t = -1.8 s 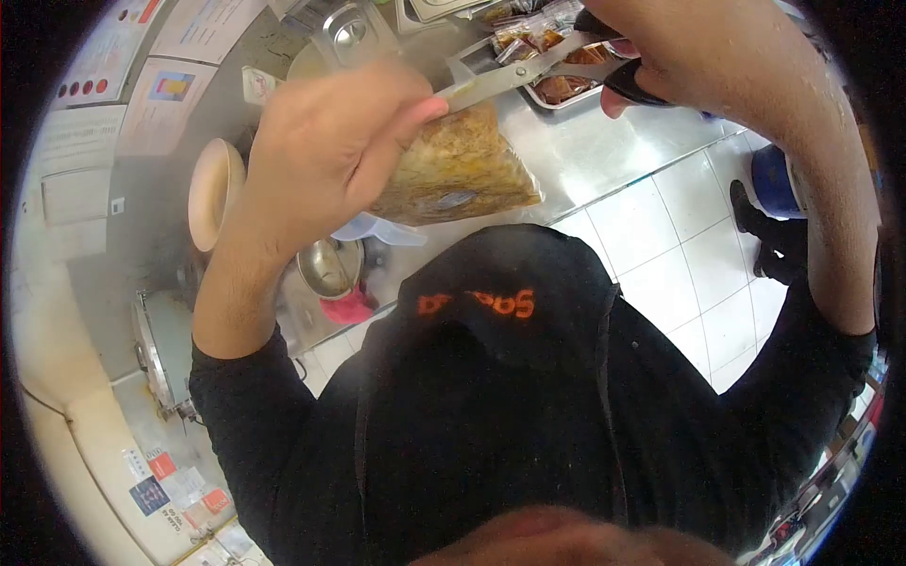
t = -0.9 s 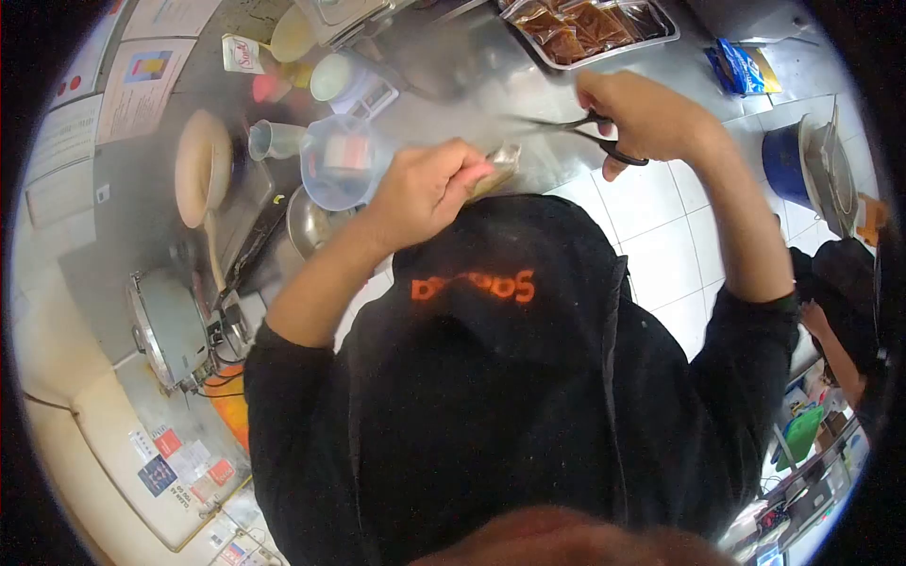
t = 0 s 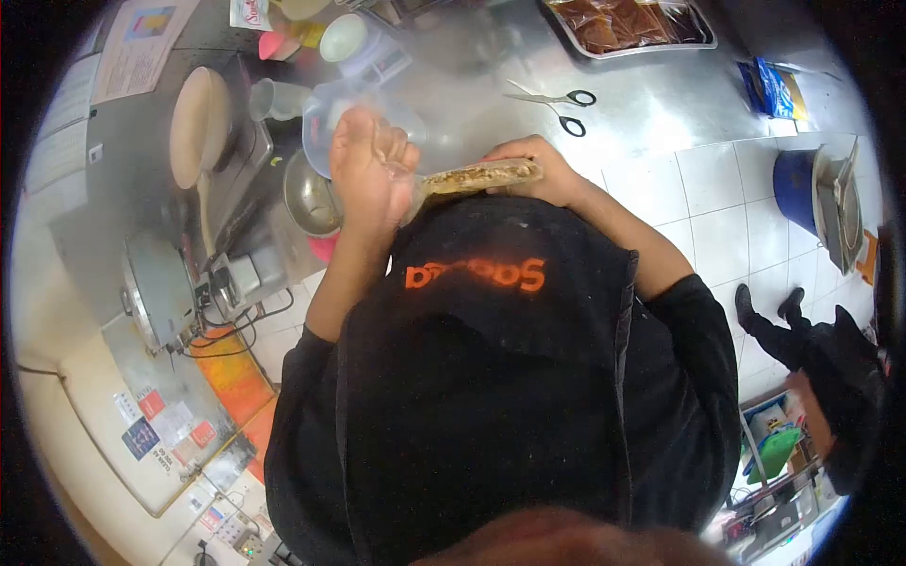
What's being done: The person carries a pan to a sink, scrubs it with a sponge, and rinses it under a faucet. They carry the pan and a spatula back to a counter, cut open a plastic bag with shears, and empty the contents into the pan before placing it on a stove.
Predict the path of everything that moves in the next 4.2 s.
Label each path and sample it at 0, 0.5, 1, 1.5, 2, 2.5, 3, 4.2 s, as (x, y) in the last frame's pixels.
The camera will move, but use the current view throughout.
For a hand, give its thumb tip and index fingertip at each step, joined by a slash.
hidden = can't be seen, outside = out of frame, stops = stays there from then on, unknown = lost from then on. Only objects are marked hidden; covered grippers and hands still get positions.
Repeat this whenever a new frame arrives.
clear plastic food bag: (471, 177) (494, 150) (212, 165) (134, 256) (165, 181) (165, 151) (150, 154) (126, 160)
brown shredded food: (477, 177) (491, 151) (352, 98) (205, 180) (220, 137) (223, 117) (218, 124) (227, 124)
left hand: (360, 111)/(374, 121) (250, 84)/(272, 88) (168, 248)/(178, 166) (126, 281)/(125, 249) (151, 231)/(140, 207) (141, 159)/(151, 150) (128, 168)/(134, 152) (140, 165)/(140, 154)
right hand: (496, 192)/(484, 171) (539, 173)/(535, 145) (248, 166)/(235, 117) (137, 258)/(129, 236) (167, 134)/(172, 139) (146, 128)/(154, 124) (132, 132)/(137, 125) (100, 149)/(110, 145)

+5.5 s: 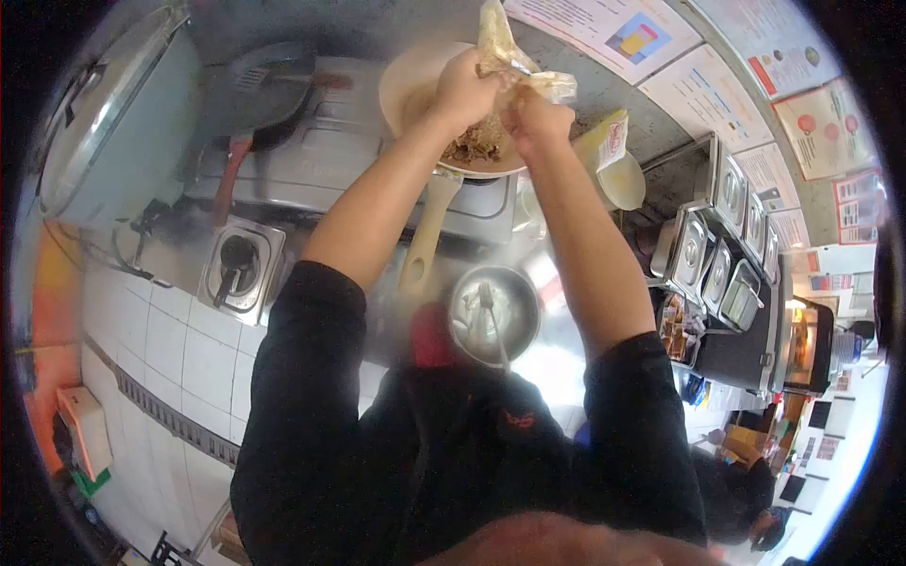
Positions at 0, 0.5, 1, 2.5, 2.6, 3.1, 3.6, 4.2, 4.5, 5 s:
clear plastic food bag: (512, 68) (531, 60) (350, 92) (174, 346) (176, 347) (265, 286) (453, 243) (374, 232) (380, 236) (297, 341)
small black ladle: (232, 263) (232, 263) (232, 263) (423, 110) (484, 110) (473, 102) (437, 107) (450, 113) (468, 103) (229, 281)
left hand: (510, 75)/(506, 67) (506, 85)/(520, 76) (378, 138)/(329, 97) (185, 350)/(165, 345) (187, 346)/(166, 345) (261, 320)/(253, 277) (442, 276)/(444, 233) (370, 258)/(366, 219) (376, 259)/(368, 221) (313, 355)/(288, 337)
right hand: (524, 88)/(524, 87) (532, 78)/(525, 63) (366, 118)/(357, 103) (426, 118)/(427, 102) (496, 107)/(495, 97) (487, 107)/(489, 105) (460, 113)/(462, 111) (478, 121)/(478, 120) (501, 113)/(499, 111) (253, 268)/(251, 265)

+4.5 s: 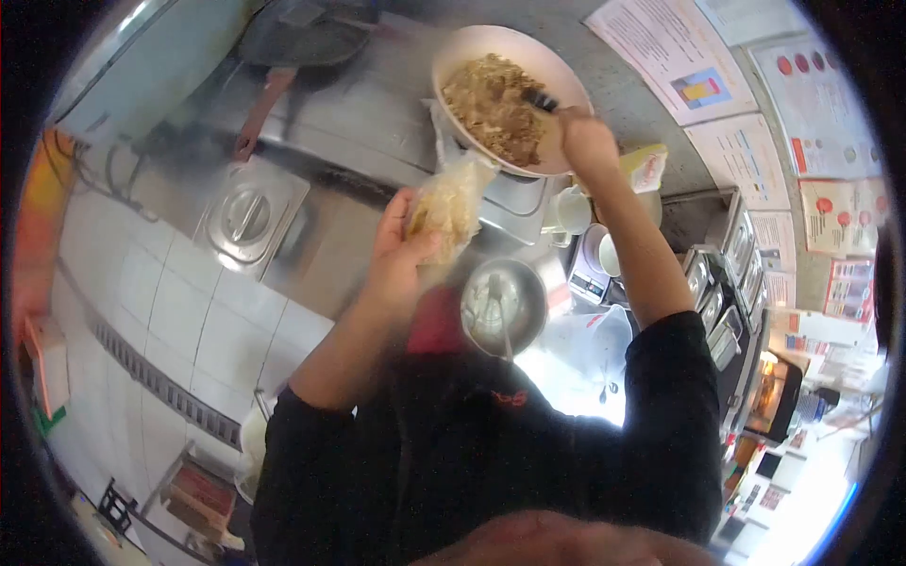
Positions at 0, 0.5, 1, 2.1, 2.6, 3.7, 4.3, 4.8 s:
clear plastic food bag: (447, 209) (315, 305) (340, 327) (665, 493) (671, 481) (697, 469) (709, 459) hidden
small black ladle: (539, 100) (242, 223) (308, 245) hidden hidden hidden hidden hidden
left hand: (441, 234)/(434, 191) (334, 324)/(303, 299) (376, 340)/(347, 341) (659, 496)/(663, 494) (671, 478)/(673, 478) (697, 468)/(698, 468) (708, 459)/(709, 458) (712, 454)/(714, 450)
right hand: (569, 120)/(565, 117) (275, 213)/(271, 209) (547, 298)/(546, 276) (621, 519)/(621, 518) (545, 535)/(538, 536) (674, 512)/(672, 510) (686, 498)/(684, 497) (682, 501)/(680, 501)

